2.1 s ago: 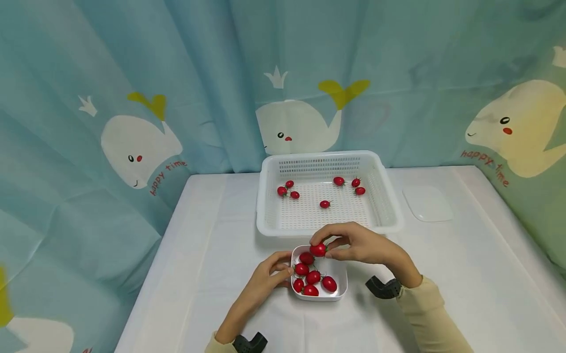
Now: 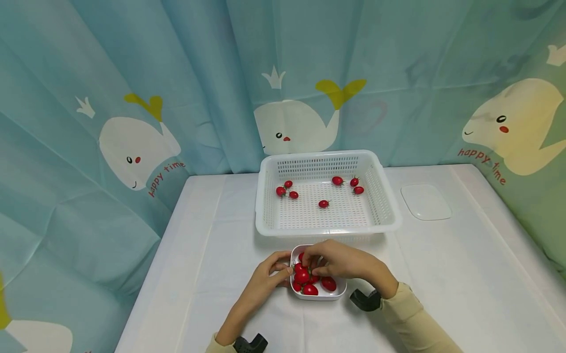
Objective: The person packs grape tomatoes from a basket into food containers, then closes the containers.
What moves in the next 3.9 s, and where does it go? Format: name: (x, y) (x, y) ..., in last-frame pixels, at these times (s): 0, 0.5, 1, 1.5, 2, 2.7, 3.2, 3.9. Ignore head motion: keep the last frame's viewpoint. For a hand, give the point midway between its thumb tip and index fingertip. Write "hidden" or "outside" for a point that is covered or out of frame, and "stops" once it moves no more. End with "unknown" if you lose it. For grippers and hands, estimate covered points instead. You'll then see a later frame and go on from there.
right hand: (310, 274) (308, 269) (307, 250) (322, 207) (336, 177) (337, 172) (334, 179) (335, 187)

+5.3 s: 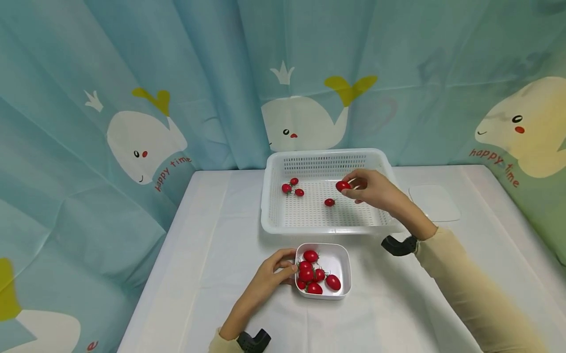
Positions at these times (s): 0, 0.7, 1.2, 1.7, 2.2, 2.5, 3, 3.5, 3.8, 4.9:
red grape tomato: (342, 186) (348, 217) (344, 231) (324, 261) (313, 263) (312, 264) (315, 265) (320, 261) stops
right hand: (343, 190) (348, 221) (344, 234) (325, 263) (313, 267) (313, 268) (317, 268) (322, 266) (324, 266) (331, 238)

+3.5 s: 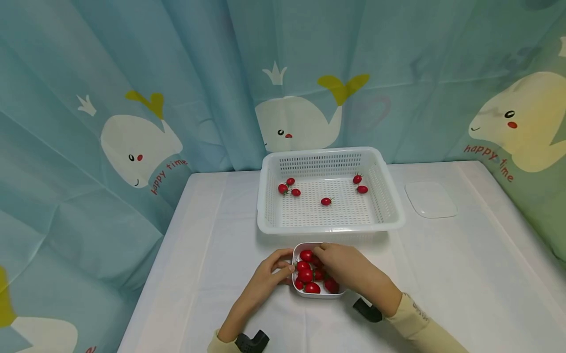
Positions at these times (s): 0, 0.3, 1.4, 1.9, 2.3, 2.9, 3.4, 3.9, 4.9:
red grape tomato: (362, 189) (362, 189) (362, 189) (362, 189) (362, 189) (362, 189) (362, 192) (361, 195) (348, 196)
right hand: (320, 265) (321, 266) (328, 237) (341, 196) (347, 183) (355, 189) (357, 192) (356, 196) (346, 194)

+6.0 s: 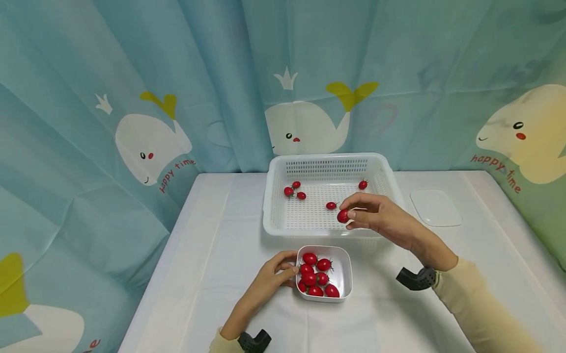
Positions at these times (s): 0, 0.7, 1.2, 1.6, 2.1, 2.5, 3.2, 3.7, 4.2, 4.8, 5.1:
red grape tomato: (343, 216) (337, 243) (337, 253) (325, 262) (320, 268) (321, 267) (318, 269) hidden hidden (320, 270) (320, 270)
right hand: (345, 214) (339, 241) (335, 253) (324, 261) (317, 270) (317, 270) (316, 272) (318, 274) (319, 270) (322, 252) (327, 228)

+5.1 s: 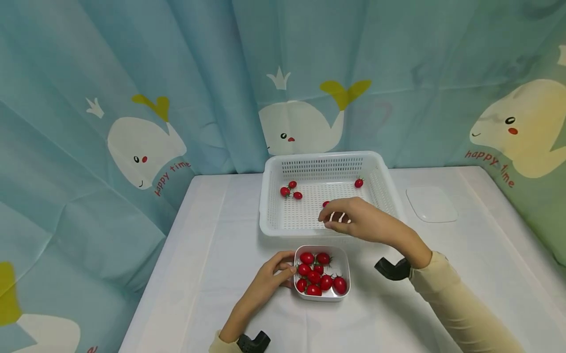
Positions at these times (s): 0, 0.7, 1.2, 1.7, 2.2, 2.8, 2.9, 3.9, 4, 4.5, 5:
red grape tomato: (325, 204) (325, 204) (325, 204) (325, 204) (326, 205) (325, 203) (325, 202) (327, 207) (326, 211) (325, 228) (323, 242)
right hand: (323, 227) (321, 198) (319, 194) (324, 200) (326, 207) (325, 205) (325, 205) (328, 210) (328, 213) (328, 231) (324, 246)

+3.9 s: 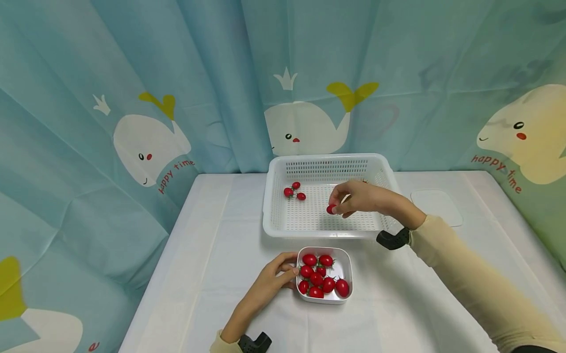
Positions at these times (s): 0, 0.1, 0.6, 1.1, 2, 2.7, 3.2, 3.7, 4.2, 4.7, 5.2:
red grape tomato: (332, 209) (331, 213) (329, 230) (327, 244) (326, 265) (325, 270) (324, 273) (327, 277) (330, 272) stops
right hand: (333, 212) (332, 215) (332, 233) (328, 248) (327, 268) (326, 273) (324, 276) (327, 281) (328, 275) (330, 251) (317, 214)

